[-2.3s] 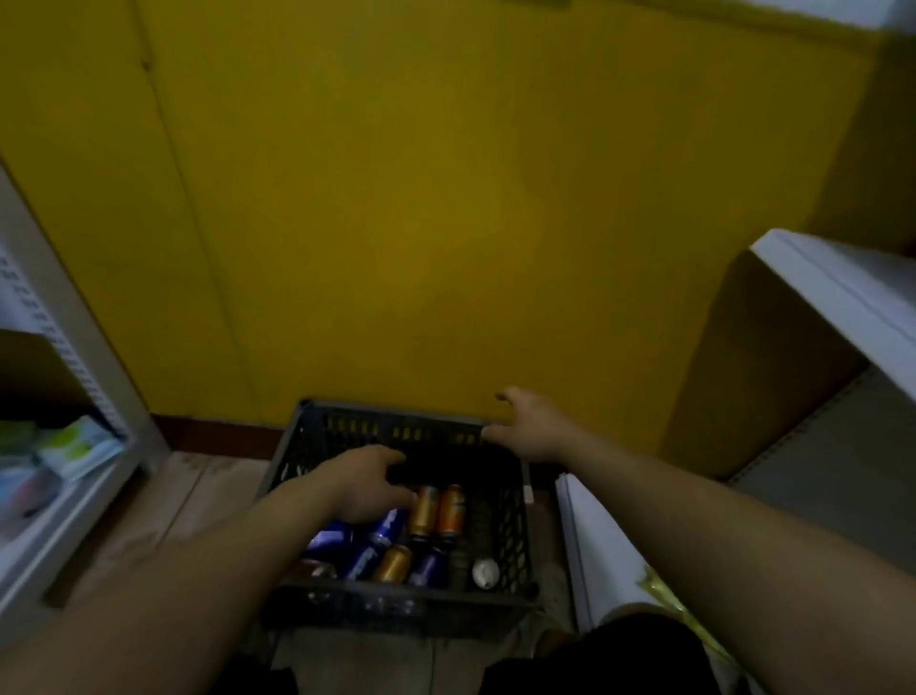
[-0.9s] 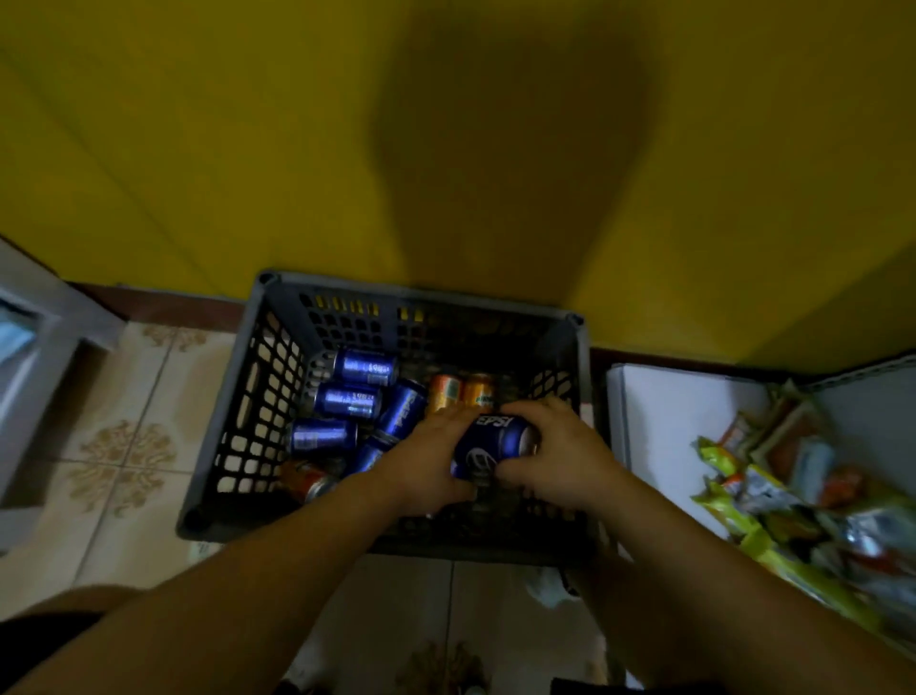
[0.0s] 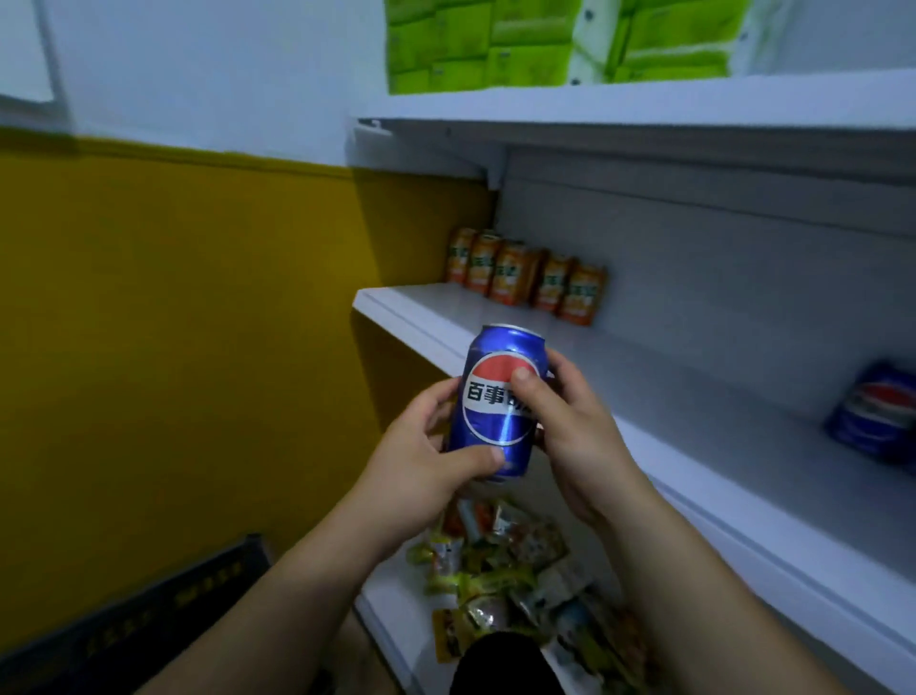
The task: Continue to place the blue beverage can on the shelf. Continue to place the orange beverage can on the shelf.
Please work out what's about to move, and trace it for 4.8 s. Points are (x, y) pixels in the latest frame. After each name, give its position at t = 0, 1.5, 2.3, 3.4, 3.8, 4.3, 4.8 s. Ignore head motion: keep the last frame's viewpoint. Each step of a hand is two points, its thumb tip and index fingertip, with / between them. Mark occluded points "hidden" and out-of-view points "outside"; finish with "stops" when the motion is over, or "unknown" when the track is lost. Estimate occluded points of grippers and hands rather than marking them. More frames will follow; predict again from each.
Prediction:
blue Pepsi can: (499, 400) outside (804, 386) (814, 372) (844, 367) stops
left hand: (509, 462)/(475, 377) (873, 557)/(833, 494) (736, 466)/(710, 423) (732, 462)/(709, 422) (667, 427)/(642, 383) (337, 461)/(313, 415) (112, 688)/(76, 668)
right hand: (508, 371)/(513, 346) (887, 471)/outside (792, 393)/(852, 342) (790, 384)/(860, 330) (709, 355)/(765, 324) (384, 357)/(422, 321) (184, 555)/(215, 502)

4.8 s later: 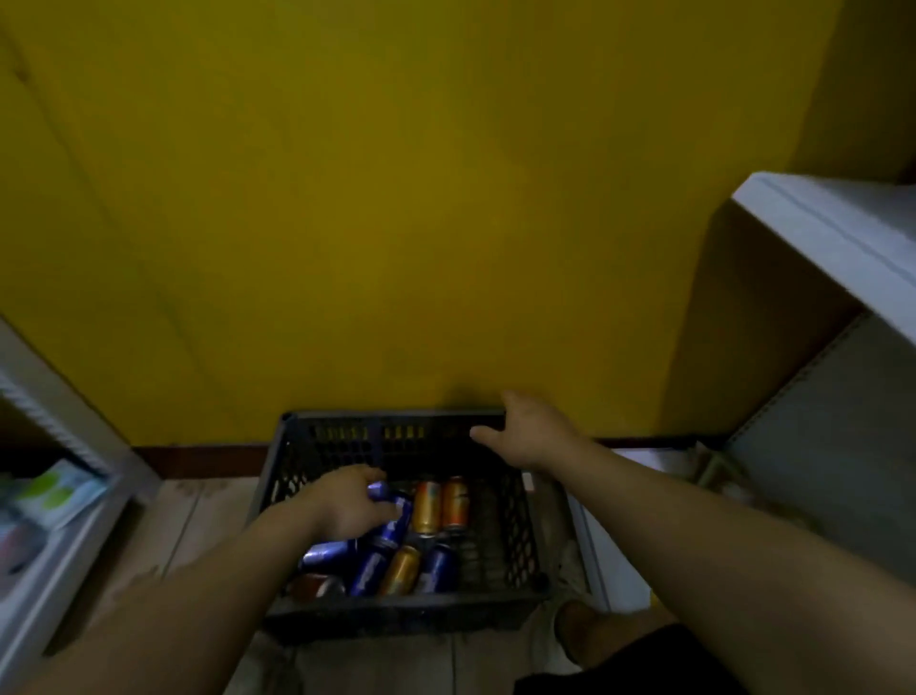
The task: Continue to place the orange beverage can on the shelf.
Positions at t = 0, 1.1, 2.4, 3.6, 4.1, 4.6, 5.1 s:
blue Pepsi can: (437, 569) (433, 601) (890, 416) hidden hidden hidden hidden
left hand: (401, 508)/(381, 470) (401, 572)/(401, 565) (832, 457)/(778, 373) unknown
right hand: (469, 428)/(499, 386) (422, 557)/(434, 554) (850, 319)/(850, 295) unknown

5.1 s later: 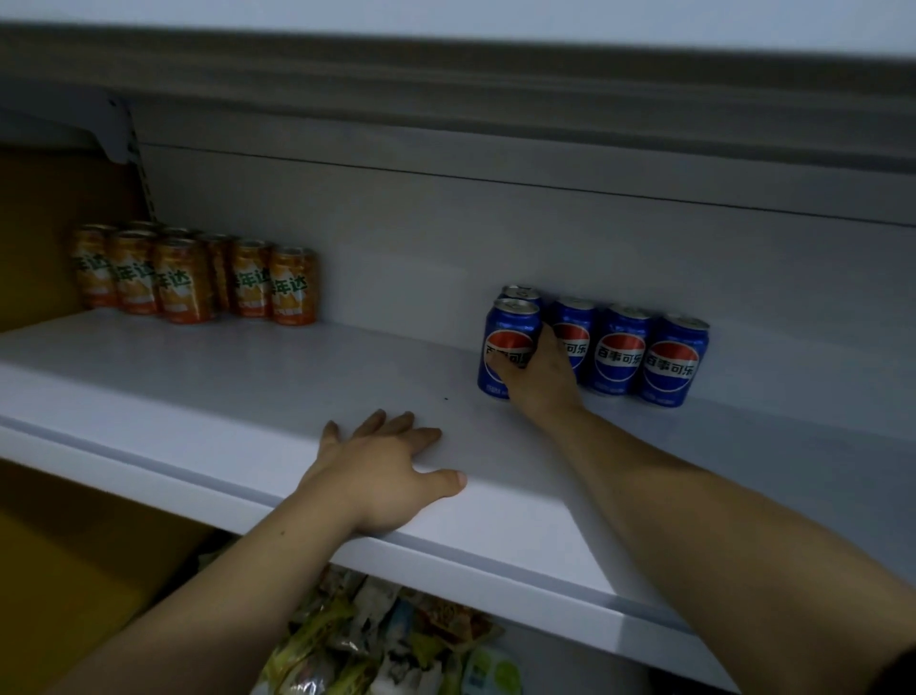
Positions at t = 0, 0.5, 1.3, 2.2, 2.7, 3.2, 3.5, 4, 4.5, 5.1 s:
orange Mirinda can: outside outside outside outside outside outside outside outside outside (374, 423)
left hand: (462, 465)/(443, 419) (446, 452)/(427, 405) outside outside outside outside outside outside outside (281, 456)/(254, 420)
right hand: (489, 351)/(531, 320) (486, 341)/(536, 305) outside outside outside outside outside unknown

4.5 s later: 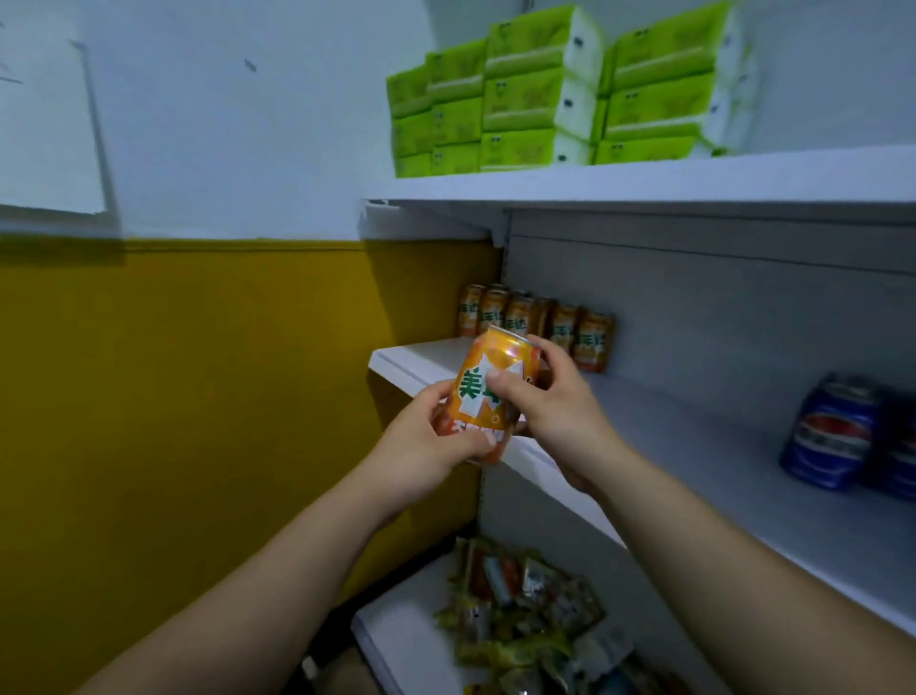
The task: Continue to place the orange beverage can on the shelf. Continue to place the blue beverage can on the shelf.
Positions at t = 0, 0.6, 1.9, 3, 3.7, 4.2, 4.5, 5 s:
orange Mirinda can: (488, 393) (691, 453) (555, 347) (547, 335) stops
left hand: (497, 437)/(475, 383) (596, 460)/(571, 431) (552, 414)/(536, 390) (551, 414)/(535, 390) (516, 430)/(496, 394) (278, 572)/(259, 515) outside/(95, 664) outside
right hand: (479, 374)/(512, 335) (674, 451)/(711, 397) (545, 352)/(583, 317) (538, 341)/(575, 320) (535, 371)/(555, 345) (313, 468)/(341, 419) (195, 575)/(228, 519) outside/(201, 671)

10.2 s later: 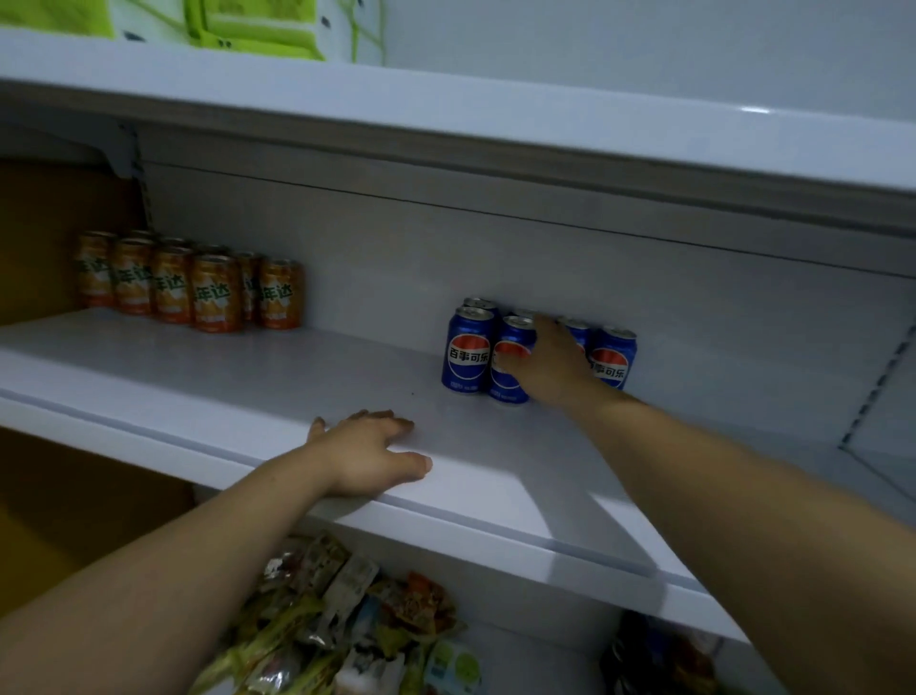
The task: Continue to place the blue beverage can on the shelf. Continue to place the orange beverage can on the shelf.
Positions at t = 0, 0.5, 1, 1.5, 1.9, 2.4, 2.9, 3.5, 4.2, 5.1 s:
orange Mirinda can: outside outside outside outside outside outside outside outside (244, 363) (256, 307)
left hand: (430, 454)/(416, 413) (219, 498)/(196, 433) outside outside outside outside outside outside (237, 434)/(208, 398) (231, 397)/(213, 370)
right hand: (490, 355)/(523, 319) (271, 370)/(313, 312) outside outside outside outside outside outside (232, 349)/(272, 302) (235, 324)/(279, 274)

